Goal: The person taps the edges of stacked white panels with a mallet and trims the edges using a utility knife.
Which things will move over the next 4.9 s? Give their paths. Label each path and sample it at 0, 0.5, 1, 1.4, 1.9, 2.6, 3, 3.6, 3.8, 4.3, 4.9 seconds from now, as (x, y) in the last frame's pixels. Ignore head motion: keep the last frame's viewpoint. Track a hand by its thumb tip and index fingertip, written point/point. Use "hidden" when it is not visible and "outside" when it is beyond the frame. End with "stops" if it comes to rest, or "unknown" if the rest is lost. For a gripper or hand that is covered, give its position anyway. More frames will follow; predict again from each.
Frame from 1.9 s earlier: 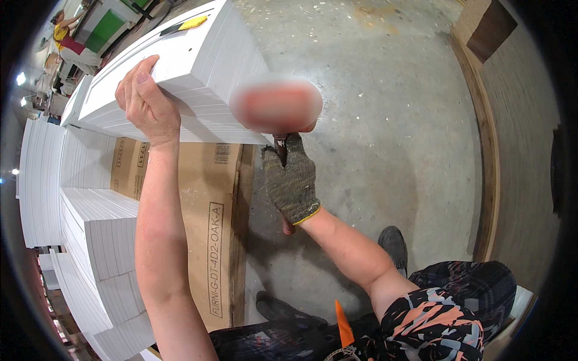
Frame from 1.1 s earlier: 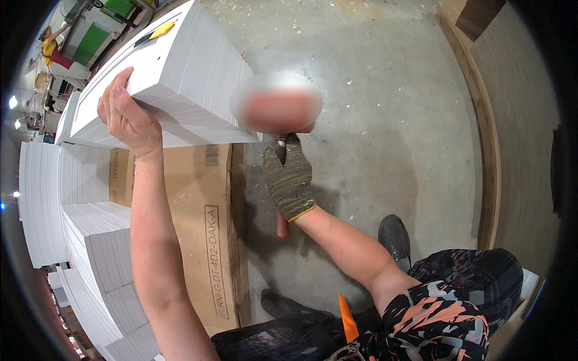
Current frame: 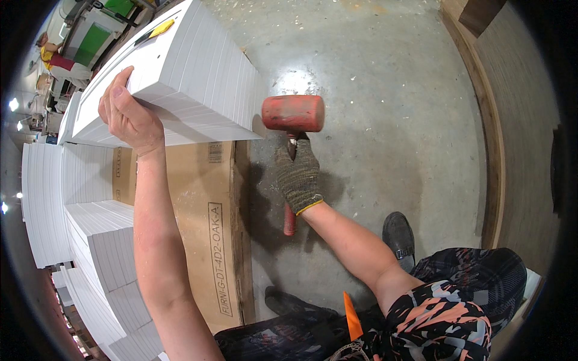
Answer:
red rubber mallet: (293, 118) (289, 124) (283, 133) (289, 132) (294, 133) (290, 137) (286, 130) (286, 129) (288, 128) (294, 126) (301, 125)
right hand: (282, 151)/(289, 134) (279, 154)/(289, 137) (279, 161)/(288, 143) (282, 161)/(291, 147) (285, 160)/(291, 149) (285, 160)/(290, 152) (280, 153)/(286, 145) (281, 155)/(287, 145) (282, 155)/(290, 141) stops

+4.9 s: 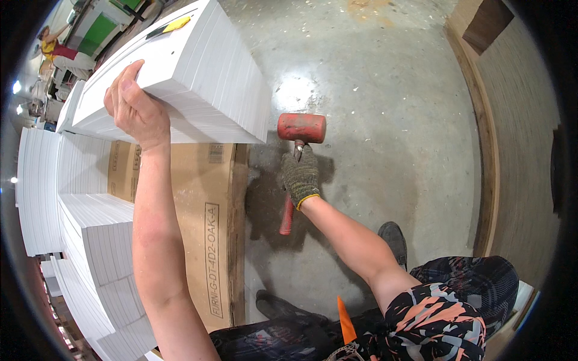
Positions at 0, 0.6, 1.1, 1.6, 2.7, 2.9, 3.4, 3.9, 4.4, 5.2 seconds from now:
red rubber mallet: (301, 132) (295, 121) (308, 120) (333, 139) (331, 140) (338, 135) (287, 89) (286, 85) (278, 89) (297, 113)
left hand: (126, 83)/(143, 63) (126, 85)/(142, 63) (133, 80)/(146, 64) (136, 77)/(150, 65) (152, 79)/(147, 62) (150, 78)/(150, 62) (140, 81)/(149, 58) unknown
right hand: (285, 156)/(293, 146) (281, 144)/(291, 137) (296, 138)/(305, 133) (321, 156)/(328, 153) (328, 155)/(342, 149) (325, 158)/(329, 154) (269, 137)/(278, 116) (266, 132)/(273, 112) (267, 132)/(272, 116) (278, 152)/(280, 141)

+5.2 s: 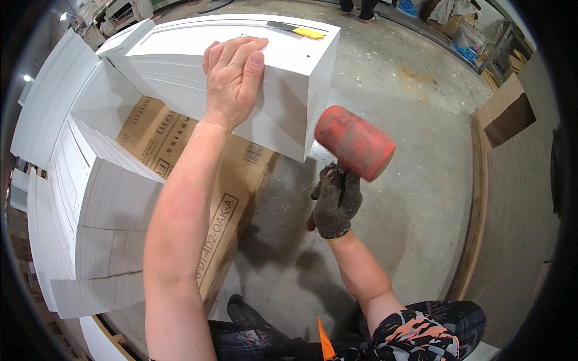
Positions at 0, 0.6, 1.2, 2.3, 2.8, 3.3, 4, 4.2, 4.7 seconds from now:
red rubber mallet: (352, 148) (269, 133) (359, 124) (335, 133) (335, 170) (322, 170) (355, 184) stops
yellow utility knife: (296, 30) (296, 30) (296, 30) (296, 30) (296, 30) (296, 30) (296, 30) (294, 30) (343, 30)
right hand: (325, 173)/(330, 164) (294, 156)/(293, 129) (334, 151)/(333, 144) (324, 158)/(322, 160) (319, 184)/(318, 187) (314, 184)/(312, 188) (328, 32)/(337, 16) (298, 32)/(311, 31) (354, 43)/(353, 31)

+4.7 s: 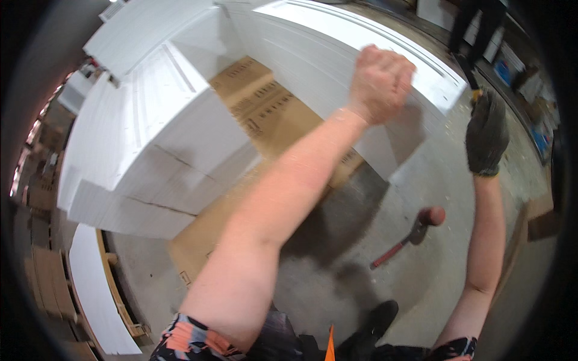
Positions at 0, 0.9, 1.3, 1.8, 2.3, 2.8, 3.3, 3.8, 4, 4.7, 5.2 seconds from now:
yellow utility knife: (473, 88) (412, 167) (394, 180) (386, 190) (387, 186) (386, 187) (406, 172) (430, 153) (417, 165) (387, 197) (417, 153)
left hand: (409, 72)/(411, 72) (412, 76)/(414, 66) (410, 71)/(415, 66) (405, 59)/(401, 53) (410, 40)/(397, 43) (414, 41)/(396, 41) (397, 37)/(390, 43) (403, 44)/(400, 54) (395, 50)/(398, 62) (393, 58)/(400, 59) (391, 55)/(403, 60)
right hand: (474, 101)/(476, 90) (418, 174)/(414, 161) (405, 189)/(399, 178) (394, 200)/(393, 192) (394, 196)/(392, 186) (395, 198)/(391, 185) (421, 173)/(421, 161) (428, 164)/(431, 159) (424, 171)/(422, 168) (397, 205)/(392, 194) (430, 164)/(421, 150)

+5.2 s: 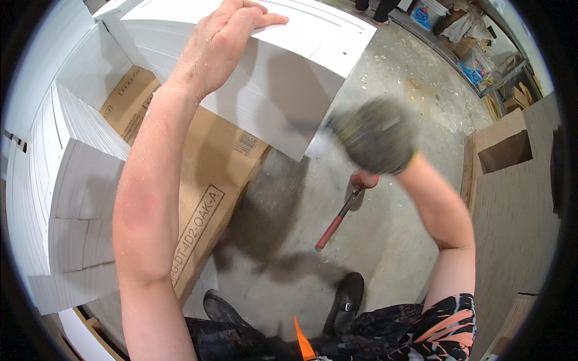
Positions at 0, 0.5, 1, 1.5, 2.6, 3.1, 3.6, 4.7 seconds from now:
yellow utility knife: (325, 127) (328, 100) (314, 136) (305, 160) hidden hidden hidden hidden
left hand: (260, 18)/(283, 20) (252, 16)/(280, 21) (244, 19)/(276, 22) (253, 16)/(282, 17) (261, 23)/(281, 20) (248, 20)/(277, 20) (248, 20)/(276, 22) (253, 21)/(266, 18)
right hand: (347, 135)/(331, 122) (342, 118)/(333, 103) (358, 39)/(358, 25) (318, 157)/(317, 152) (343, 120)/(337, 105) (367, 60)/(363, 48) (366, 38)/(367, 18) outside

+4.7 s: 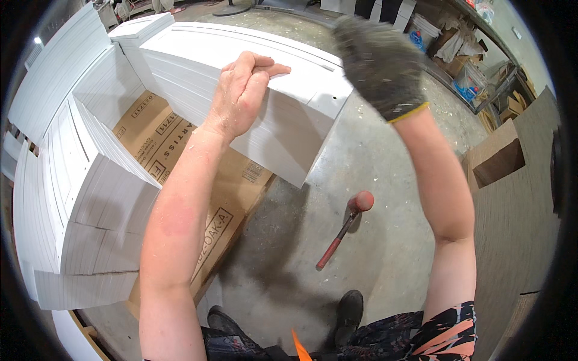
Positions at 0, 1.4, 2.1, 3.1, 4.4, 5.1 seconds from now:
left hand: (256, 69)/(266, 63) (247, 72)/(263, 66) (257, 76)/(258, 56) (288, 189)/(282, 183) (309, 162)/(294, 167) (314, 135)/(295, 151)
right hand: (340, 42)/(343, 36) (286, 185)/(317, 165) (330, 250)/(322, 243) (372, 293)/(376, 286) (374, 293)/(375, 288) (376, 286)/(378, 282)

